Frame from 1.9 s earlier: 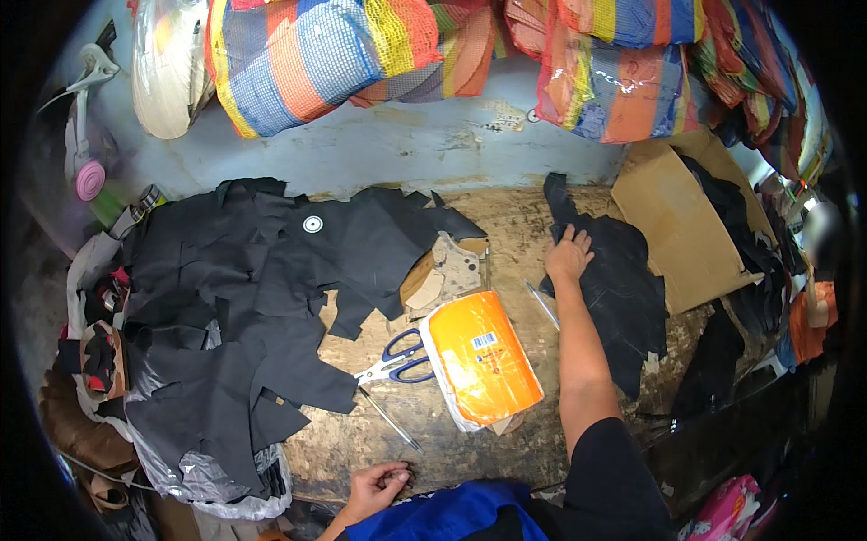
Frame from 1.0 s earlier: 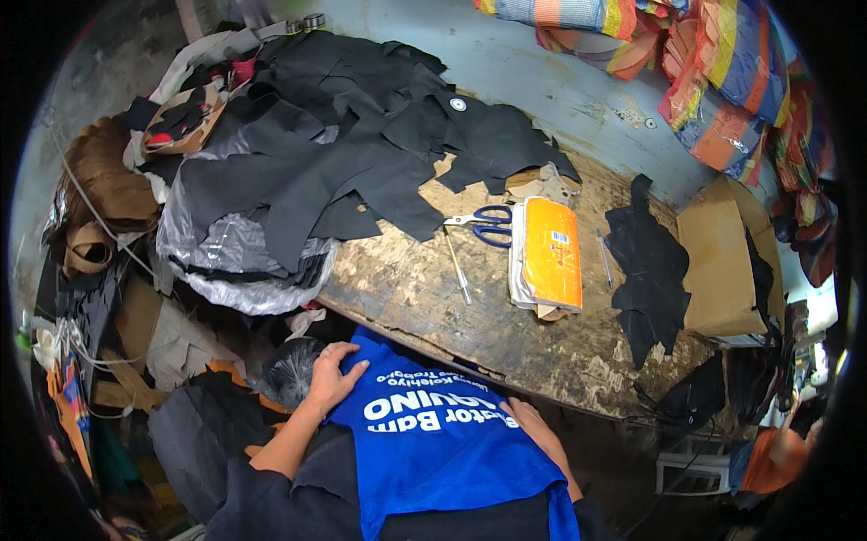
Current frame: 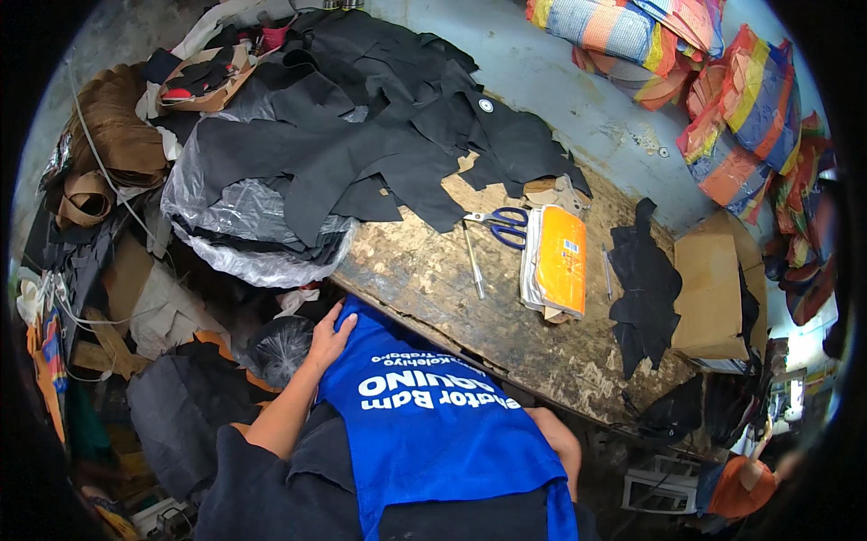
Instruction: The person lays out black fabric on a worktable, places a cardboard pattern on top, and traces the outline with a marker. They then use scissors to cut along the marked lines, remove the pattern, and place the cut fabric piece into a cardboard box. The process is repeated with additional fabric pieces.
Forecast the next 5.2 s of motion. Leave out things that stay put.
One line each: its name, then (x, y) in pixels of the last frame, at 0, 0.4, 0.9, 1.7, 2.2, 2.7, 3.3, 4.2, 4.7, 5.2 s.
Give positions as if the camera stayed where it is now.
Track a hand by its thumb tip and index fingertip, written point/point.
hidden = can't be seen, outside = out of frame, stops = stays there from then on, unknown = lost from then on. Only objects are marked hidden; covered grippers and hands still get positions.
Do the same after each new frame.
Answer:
orange-covered notebook: (555, 260) (555, 260) (555, 259) (559, 261) (571, 278) (580, 326) (617, 395) (639, 393) (644, 398) (644, 398)
clear marking pen: (474, 262) (474, 262) (474, 262) (474, 262) (474, 262) (474, 262) (474, 262) (474, 262) (474, 262) (493, 281)
large angular black fabric piece: (305, 156) (305, 156) (305, 156) (305, 156) (305, 156) (305, 156) (305, 156) (305, 156) (305, 156) (315, 179)
left hand: (353, 316)/(342, 300) (335, 314)/(336, 309) (327, 287)/(322, 272) (460, 304)/(461, 289) (548, 266)/(539, 273) (560, 334)/(550, 322) (547, 331)/(544, 321) (389, 267)/(387, 260) (300, 214)/(272, 197) (351, 230)/(340, 206)
right hand: (511, 417)/(509, 416) (545, 323)/(558, 306) (531, 320)/(564, 282) (529, 290)/(550, 265) (525, 313)/(554, 286) (530, 362)/(576, 345) (587, 402)/(622, 394) (615, 403)/(647, 391) (486, 302)/(508, 279) (487, 276)/(483, 269)

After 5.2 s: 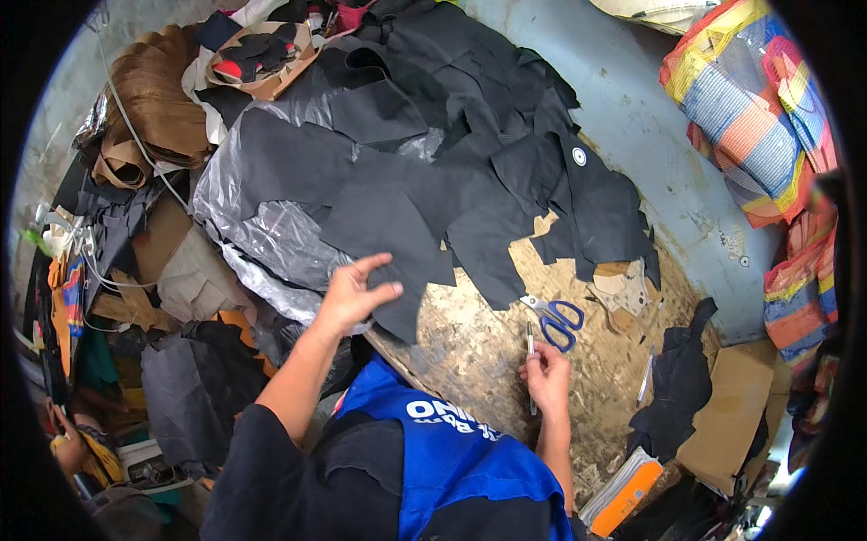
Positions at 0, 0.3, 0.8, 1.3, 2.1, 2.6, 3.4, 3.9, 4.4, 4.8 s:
clear marking pen: (531, 368) (537, 405) (538, 394) (538, 393) (594, 316) (528, 318) hidden hidden hidden hidden
blue-handled scissors: (554, 319) (554, 319) (554, 319) (554, 319) (582, 296) (593, 312) stops
large angular black fabric piece: (366, 216) (383, 197) (406, 108) (369, 151) (428, 120) (373, 139) stops
long notched black fabric piece: (485, 253) (485, 253) (485, 253) (485, 253) (485, 253) (492, 251) (608, 334) (616, 345) (640, 361) (640, 388)
left hand: (395, 285)/(390, 250) (390, 202)/(396, 151) (381, 112)/(393, 65) (327, 164)/(343, 132) (381, 126)/(404, 90) (466, 335)/(474, 341) (504, 216)/(611, 218) (531, 258)/(558, 238) (541, 328)/(546, 191) (506, 303)/(524, 142)
right hand: (528, 355)/(526, 345) (543, 386)/(532, 375) (545, 383)/(534, 371) (543, 383)/(532, 370) (572, 316)/(592, 308) (503, 297)/(510, 304) (604, 384)/(622, 360) (647, 406)/(654, 384) (666, 416)/(684, 403) (648, 435)/(669, 417)

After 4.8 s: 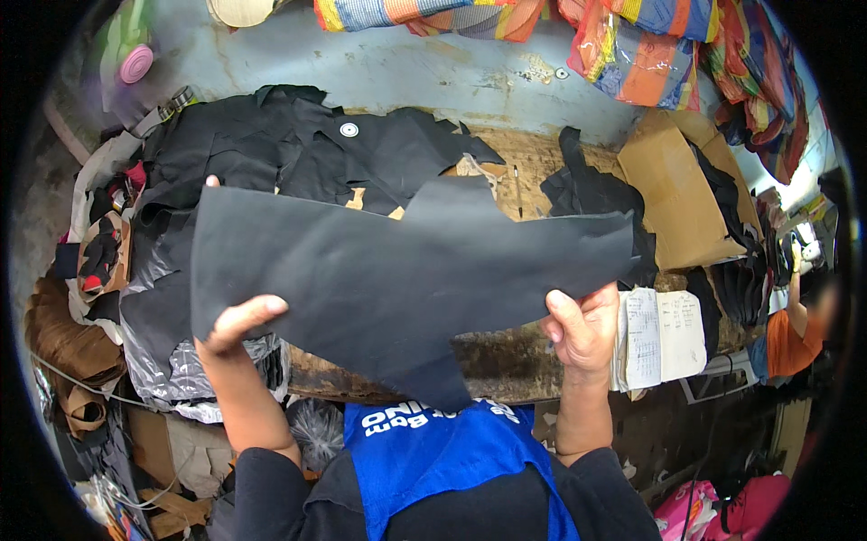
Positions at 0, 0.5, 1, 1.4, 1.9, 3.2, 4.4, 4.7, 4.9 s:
clear marking pen: hidden (515, 321) (518, 306) (512, 245) (493, 233) (629, 301) (582, 299) (498, 300) (498, 301)
broad brown cardboard pattern: hidden hidden hidden (443, 180) (456, 184) (539, 312) (505, 279) (447, 319) (448, 316)
gray and tan cardboard patterns: (474, 172) (474, 172) (474, 172) (468, 187) (483, 179) (559, 290) stops
long notched black fabric piece: (413, 277) (400, 316) (391, 307) (402, 302) stops
left hand: (280, 301)/(227, 189) (338, 284)/(321, 266) (304, 259)/(267, 249) (422, 230)/(423, 216) (471, 201)/(461, 191) (401, 354)/(387, 312) (418, 369)/(424, 356) (355, 304)/(345, 286) (311, 255)/(271, 242)
right hand: (547, 292)/(561, 258) (494, 331)/(512, 315) (495, 317)/(515, 315) (484, 197)/(493, 212) (473, 188)/(473, 193) (603, 308)/(612, 301) (560, 287)/(569, 279) (487, 312)/(495, 300) (489, 313)/(494, 298)

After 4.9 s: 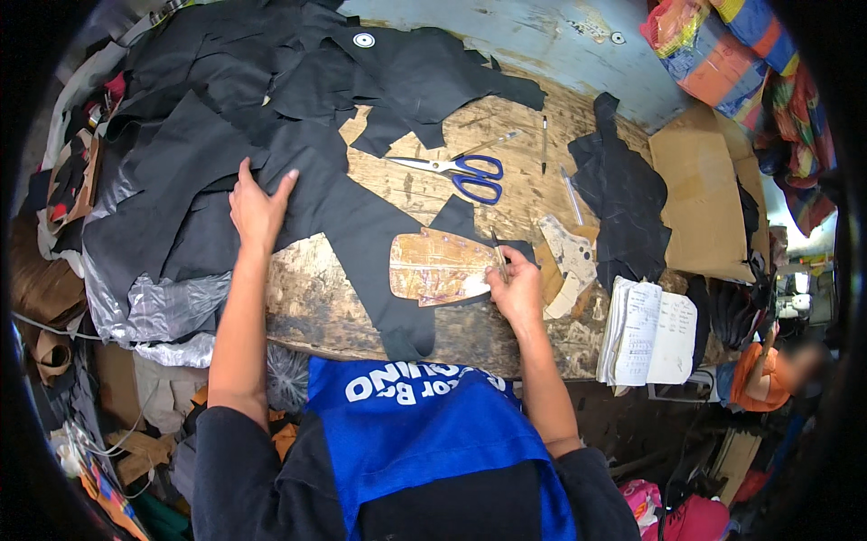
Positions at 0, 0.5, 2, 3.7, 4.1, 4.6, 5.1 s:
clear marking pen: (500, 260) (506, 259) (538, 308) (495, 312) (486, 289) (484, 250) (439, 171)
broad brown cardboard pattern: (442, 266) (446, 268) (502, 250) (517, 204) stops
long notched black fabric piece: (371, 243) (371, 243) (378, 243) (392, 291) (381, 293) stops
curved black fabric strip: (305, 151) (305, 151) (305, 151) (262, 139) (345, 150) (356, 188) (297, 165)
left hand: (296, 177)/(250, 159) (282, 162)/(248, 139) (442, 295)/(440, 259) (234, 139)/(262, 127) (273, 187)/(310, 148) (289, 216)/(251, 184) (272, 197)/(241, 164)
right hand: (488, 272)/(496, 256) (486, 271)/(504, 250) (542, 275)/(546, 269) (470, 329)/(491, 312) (457, 304)/(462, 290) (461, 206)/(465, 192) (405, 129)/(418, 139)

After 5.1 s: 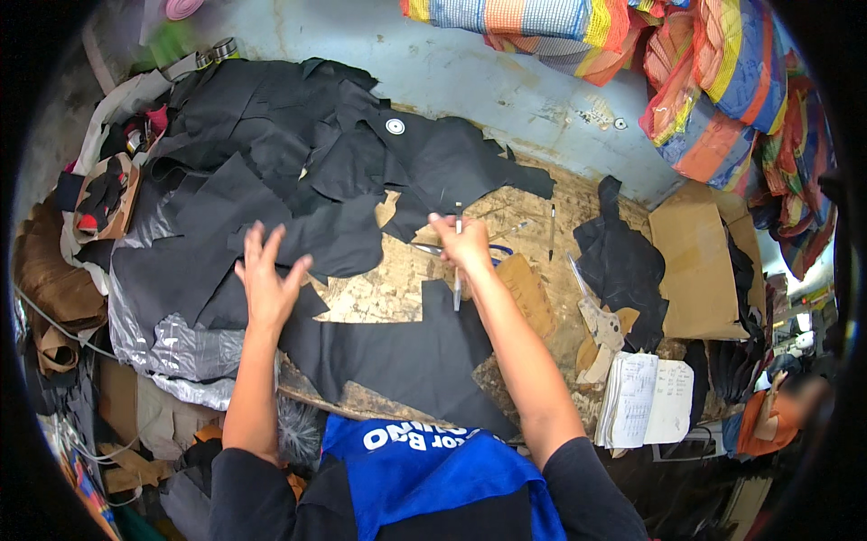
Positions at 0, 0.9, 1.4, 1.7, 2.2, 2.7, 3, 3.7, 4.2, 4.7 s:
clear marking pen: (458, 257) (476, 274) (551, 319) (561, 313) (593, 310) (524, 335) (524, 337) (563, 323) (585, 346) (482, 367)
broad brown cardboard pattern: (526, 293) (526, 293) (526, 293) (526, 293) (526, 293) (526, 293) (526, 293) (527, 299) (581, 286) (439, 357)
black fabric piece with round white sticker: (440, 160) (423, 169) (428, 311) (445, 323) (465, 335) (445, 349) (447, 341) (411, 364) stops
left hand: (308, 268)/(282, 232) (362, 283)/(417, 264) (261, 245)/(380, 207) (275, 240)/(404, 228) (307, 225)/(420, 253) (347, 295)/(331, 265) (502, 376)/(508, 339) (355, 343)/(341, 311) (348, 346)/(332, 320) (398, 369)/(396, 347)
right hand: (430, 217)/(440, 226) (467, 227)/(467, 238) (510, 358)/(493, 291) (514, 314)/(511, 273) (546, 309)/(551, 269) (508, 342)/(516, 327) (509, 343)/(519, 325) (536, 322)/(563, 317) (580, 313)/(592, 313) (459, 377)/(476, 367)

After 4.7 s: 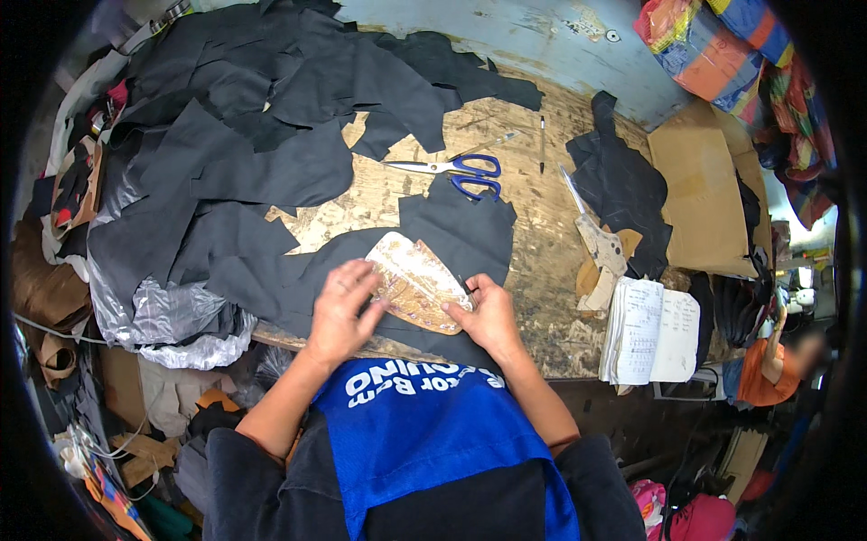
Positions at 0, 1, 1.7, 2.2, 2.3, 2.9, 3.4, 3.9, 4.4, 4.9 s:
clear marking pen: (473, 293) (577, 279) (572, 226) (557, 145) (512, 255) (449, 278) (456, 120) (461, 41) (460, 156) (499, 255)
broad brown cardboard pattern: (417, 281) (543, 240) hidden hidden hidden (546, 224) stops
broad rounded black fabric piece: (363, 78) (365, 84) (478, 174) (454, 207) (443, 170) (233, 262) (134, 235) (125, 224) stops
long black fabric piece with hole: hidden hidden (416, 104) (416, 104) (416, 104) (416, 104) (407, 111) (408, 74) (403, 87) (411, 129)
left hand: (379, 301)/(375, 276) (365, 107)/(344, 90) (403, 195)/(421, 173) (394, 153)/(405, 138) (369, 137)/(395, 128) (195, 220)/(208, 226) (92, 236)/(85, 278) (317, 228)/(321, 217) (382, 164)/(398, 114) (330, 182)/(325, 136)
right hand: (449, 306)/(467, 294) (548, 273)/(565, 276) (528, 216)/(507, 175) (551, 161)/(508, 152) (545, 187)/(498, 169) (418, 245)/(415, 248) (444, 122)/(451, 114) (452, 38)/(459, 42) (470, 96)/(464, 101) (561, 152)/(561, 137)

